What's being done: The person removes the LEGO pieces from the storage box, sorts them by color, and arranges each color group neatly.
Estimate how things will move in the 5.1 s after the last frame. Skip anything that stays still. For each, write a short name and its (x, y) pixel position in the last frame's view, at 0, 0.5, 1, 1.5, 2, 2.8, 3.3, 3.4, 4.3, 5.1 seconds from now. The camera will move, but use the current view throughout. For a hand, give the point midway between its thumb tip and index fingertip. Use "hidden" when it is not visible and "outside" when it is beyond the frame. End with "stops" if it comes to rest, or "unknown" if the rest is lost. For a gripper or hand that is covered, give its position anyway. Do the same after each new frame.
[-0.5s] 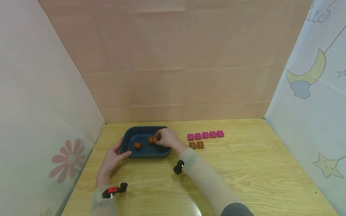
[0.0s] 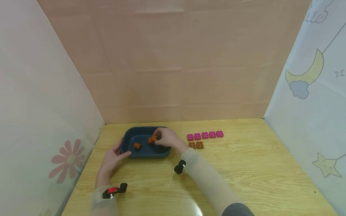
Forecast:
orange LEGO brick: (154, 138) (154, 135) (155, 132) (163, 132) (183, 136) (207, 140) (209, 143) stops
right hand: (156, 141) (156, 137) (157, 134) (165, 134) (186, 136) (210, 141) (212, 144) stops

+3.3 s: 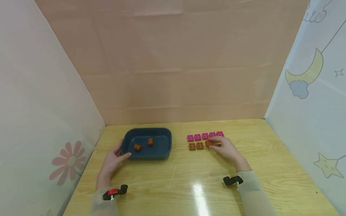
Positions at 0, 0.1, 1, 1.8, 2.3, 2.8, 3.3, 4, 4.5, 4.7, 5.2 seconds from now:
right hand: (212, 144) (212, 145) (213, 144) (214, 144) (214, 143) (214, 143) (212, 141) (186, 139) (163, 142) (157, 142) (149, 144)

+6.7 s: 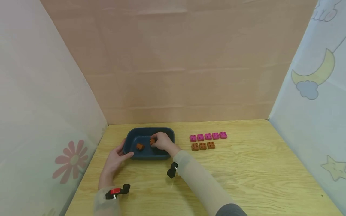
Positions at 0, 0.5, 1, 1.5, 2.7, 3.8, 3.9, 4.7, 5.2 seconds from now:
orange LEGO brick: (152, 142) (152, 142) (152, 141) (151, 138) (167, 133) (207, 140) (211, 140) (221, 141) (220, 143)
right hand: (152, 143) (152, 143) (151, 143) (150, 139) (167, 134) (209, 141) (213, 140) (224, 142) (224, 144)

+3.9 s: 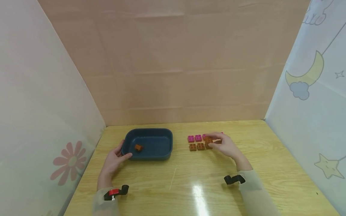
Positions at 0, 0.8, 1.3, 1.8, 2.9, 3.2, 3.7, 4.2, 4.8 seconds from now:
orange LEGO brick: (208, 140) (218, 141) (218, 143) stops
right hand: (211, 140) (222, 142) (222, 144) (220, 144) (222, 144) (223, 144) (223, 144) (224, 142) (225, 141)

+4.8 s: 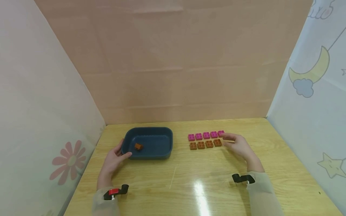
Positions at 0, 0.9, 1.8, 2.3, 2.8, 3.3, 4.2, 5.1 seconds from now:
right hand: (226, 140) (207, 138) (160, 143) (148, 145) (145, 145) (144, 147) (140, 149) (140, 147)

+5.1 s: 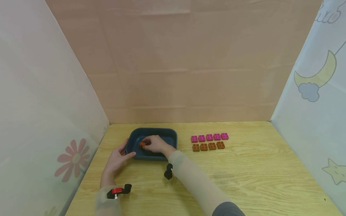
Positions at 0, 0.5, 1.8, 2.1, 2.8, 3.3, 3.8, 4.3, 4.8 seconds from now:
orange LEGO brick: (143, 145) (142, 146) (145, 145) (145, 146) (146, 144) (152, 140) (164, 136) (183, 139) (204, 144)
right hand: (143, 147) (141, 148) (146, 148) (146, 148) (147, 147) (153, 142) (165, 138) (184, 141) (207, 145)

